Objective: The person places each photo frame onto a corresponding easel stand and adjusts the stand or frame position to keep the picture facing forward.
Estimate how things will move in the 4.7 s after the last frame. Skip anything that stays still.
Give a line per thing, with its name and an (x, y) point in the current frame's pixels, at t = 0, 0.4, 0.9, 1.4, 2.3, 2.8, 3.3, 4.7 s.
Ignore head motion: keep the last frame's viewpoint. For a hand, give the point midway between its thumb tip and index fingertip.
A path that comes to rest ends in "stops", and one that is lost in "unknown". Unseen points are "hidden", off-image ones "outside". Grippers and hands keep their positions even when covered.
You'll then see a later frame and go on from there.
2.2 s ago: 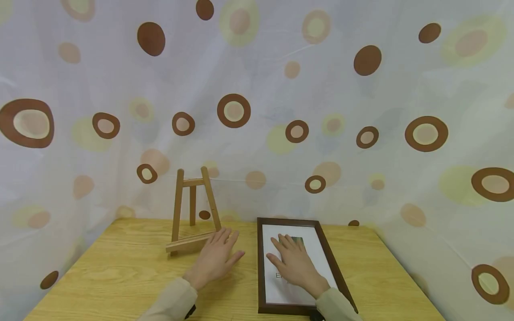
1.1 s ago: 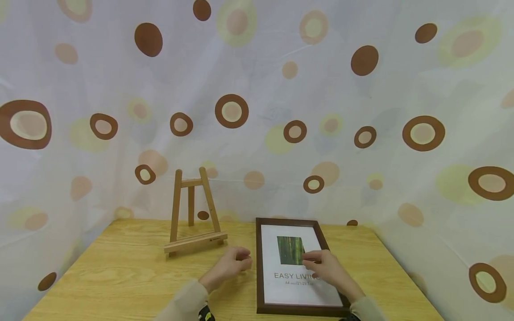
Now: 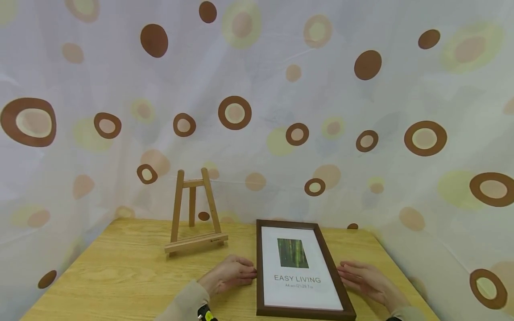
brown photo frame with forest picture: (296, 265) (296, 265) (296, 263) (291, 264) (278, 252) (274, 243) (270, 235) (254, 224)
left hand: (260, 264) (260, 265) (258, 266) (259, 273) (244, 269) (240, 269) (237, 265) (221, 261)
right hand: (344, 263) (343, 267) (340, 268) (335, 277) (325, 268) (322, 268) (315, 268) (297, 255)

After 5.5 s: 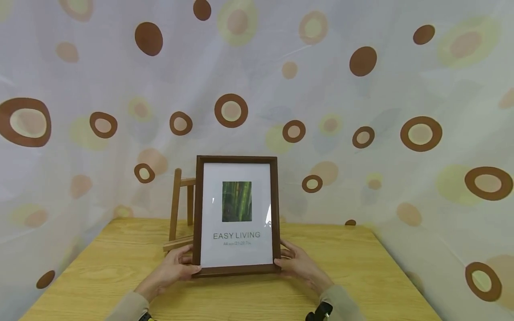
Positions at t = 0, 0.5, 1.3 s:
brown photo frame with forest picture: (237, 215) (231, 209) (217, 200)
left hand: (207, 253) (199, 247) (187, 238)
right hand: (281, 244) (273, 239) (261, 230)

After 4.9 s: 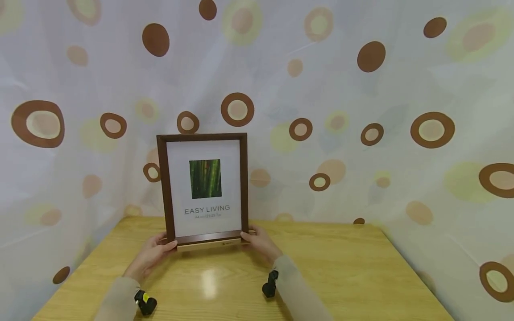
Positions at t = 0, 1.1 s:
brown photo frame with forest picture: (205, 189) (225, 190)
small wooden easel: (210, 244) (226, 246)
left hand: (186, 235) (202, 233)
right hand: (248, 228) (264, 231)

